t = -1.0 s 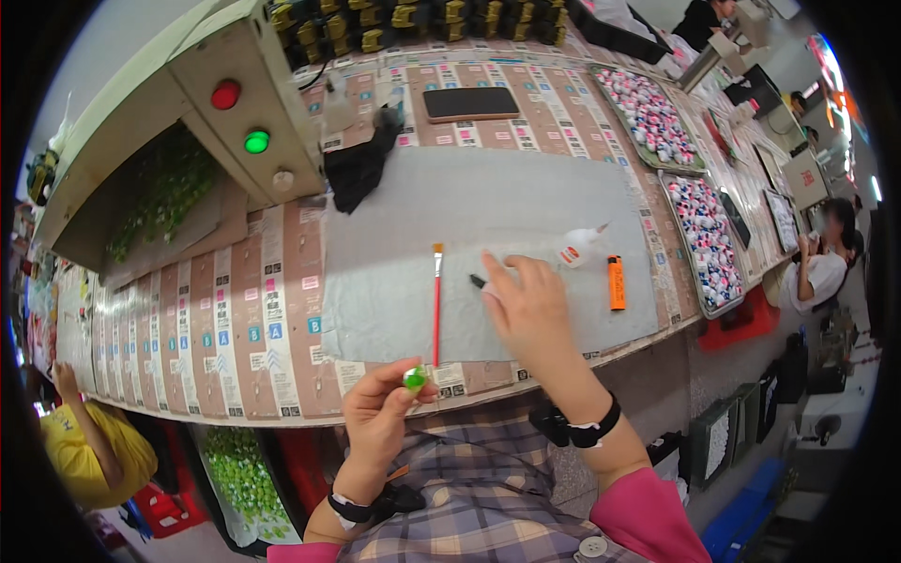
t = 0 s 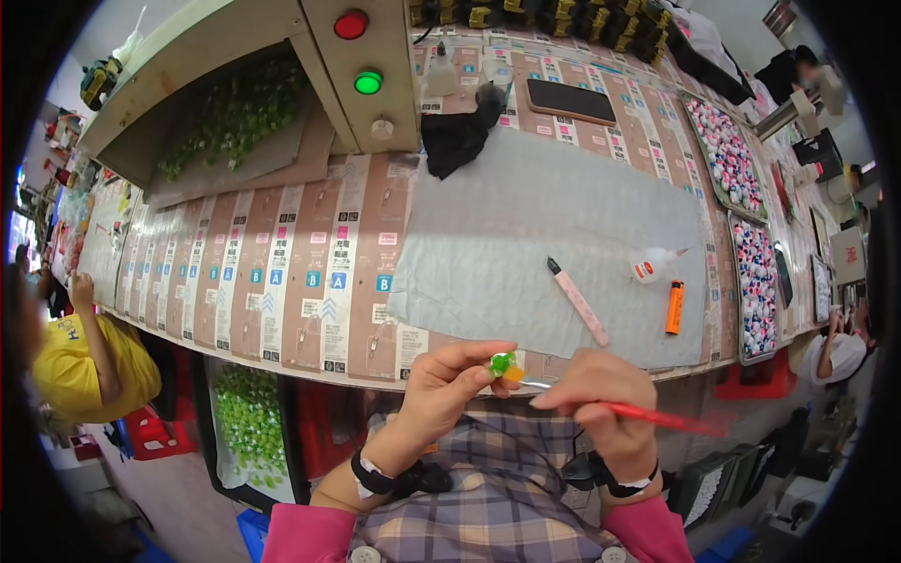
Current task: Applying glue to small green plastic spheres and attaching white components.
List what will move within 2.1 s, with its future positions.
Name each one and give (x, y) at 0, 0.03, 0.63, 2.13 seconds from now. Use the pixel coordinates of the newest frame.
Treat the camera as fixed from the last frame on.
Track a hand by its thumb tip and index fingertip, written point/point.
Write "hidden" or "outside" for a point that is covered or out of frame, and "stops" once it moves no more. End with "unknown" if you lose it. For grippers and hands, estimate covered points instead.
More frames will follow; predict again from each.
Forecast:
red-handled paintbrush: (619, 408) (609, 411) (621, 406) (488, 291)
pink pen-like tool with black tip: (579, 301) (579, 301) (579, 301) (541, 375)
right hand: (568, 408)/(553, 397) (562, 415)/(548, 402) (557, 398)/(558, 396) (540, 386)/(535, 350)

